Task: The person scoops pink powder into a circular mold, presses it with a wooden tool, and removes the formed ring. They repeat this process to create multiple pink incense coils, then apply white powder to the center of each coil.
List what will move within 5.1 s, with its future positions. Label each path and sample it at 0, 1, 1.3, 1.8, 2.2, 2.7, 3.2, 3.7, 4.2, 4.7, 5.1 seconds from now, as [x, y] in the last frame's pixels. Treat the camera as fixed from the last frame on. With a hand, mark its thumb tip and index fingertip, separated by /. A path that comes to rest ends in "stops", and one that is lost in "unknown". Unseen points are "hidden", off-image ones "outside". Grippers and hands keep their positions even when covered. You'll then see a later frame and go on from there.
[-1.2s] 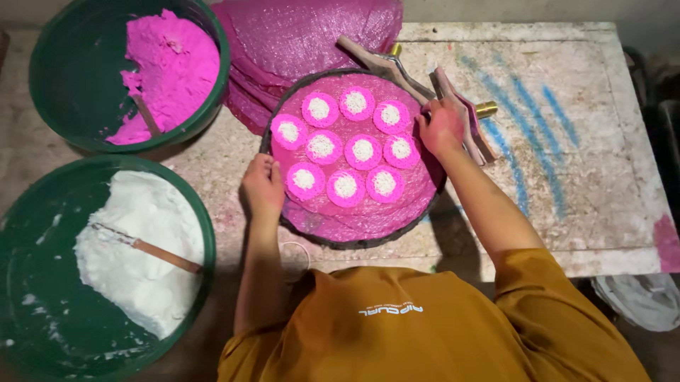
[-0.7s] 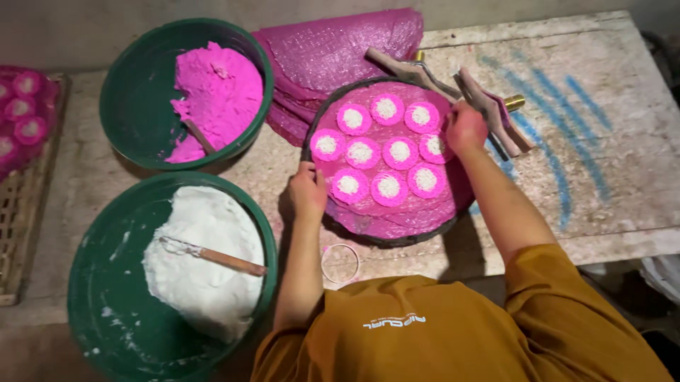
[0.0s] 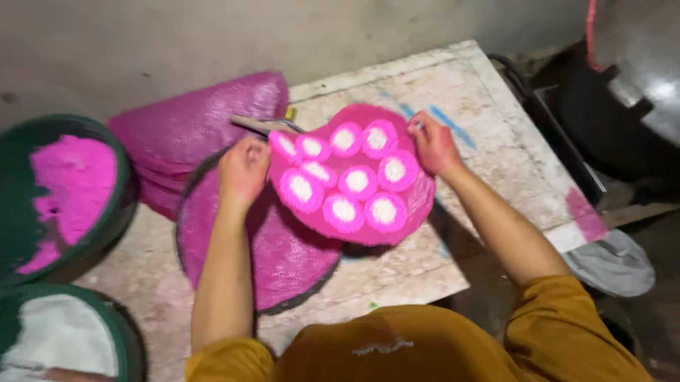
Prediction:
round pink sheet with pink and white coils: [351, 178] [456, 90] [456, 90] [456, 90] [456, 90] [456, 90] [456, 90] [456, 90] hidden hidden hidden
white ring mold: [257, 329] [257, 329] [257, 329] [257, 329] [274, 279] [288, 234] [294, 240] [292, 220] stops
wooden press with brass nozzle and white plunger: [266, 126] [266, 126] [266, 126] [266, 126] [266, 126] [266, 126] [298, 122] [275, 291] outside outside outside
wooden-handled spatula coated in white paste: [64, 375] [64, 375] [64, 375] [64, 375] [64, 375] [64, 375] [64, 375] [64, 375] [64, 375] [80, 376] [92, 378]
left hand: [268, 151]/[266, 153] [399, 101]/[396, 92] [294, 182]/[289, 175] [260, 323]/[244, 324] [246, 292]/[245, 295] [263, 239]/[251, 239] [271, 255]/[263, 247] [287, 299]/[271, 266] outside outside outside
right hand: [411, 127]/[413, 125] [502, 115]/[500, 111] [436, 151]/[435, 146] [388, 152]/[396, 125] [381, 153]/[386, 136] [346, 145]/[348, 129] [319, 132]/[317, 118] [328, 268]/[313, 239] outside outside outside

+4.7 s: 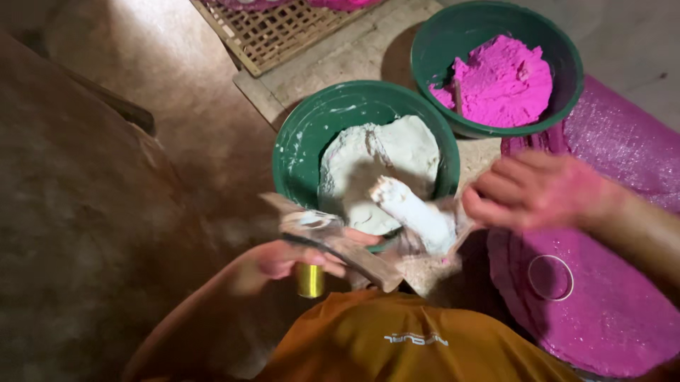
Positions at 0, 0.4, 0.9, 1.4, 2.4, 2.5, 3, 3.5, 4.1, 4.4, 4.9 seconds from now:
wooden press with brass nozzle and white plunger: [335, 242] [291, 170] [295, 176] [288, 165] [391, 183] [396, 188] [363, 160] [368, 153] [369, 195] [375, 188] [339, 171]
wooden-handled spatula coated in white paste: [398, 180] [395, 179] [380, 184] [366, 188] [415, 190] [439, 207] [405, 196] [404, 190] [407, 207] [403, 194] [401, 173]
left hand: [330, 259]/[361, 237] [320, 176]/[312, 163] [312, 170]/[292, 154] [308, 159]/[292, 144] [403, 196]/[398, 152] [408, 194]/[408, 157] [381, 147]/[355, 113] [382, 143]/[340, 103] [384, 201]/[384, 165] [383, 196]/[382, 160] [360, 166]/[342, 147]
right hand: [469, 208]/[474, 194] [388, 182]/[398, 165] [355, 167]/[355, 163] [373, 191]/[371, 194] [461, 192]/[440, 181] [434, 201]/[434, 195] [418, 216]/[412, 172] [422, 202]/[414, 179] [432, 218]/[425, 206] [430, 202]/[415, 187] [428, 187]/[419, 169]

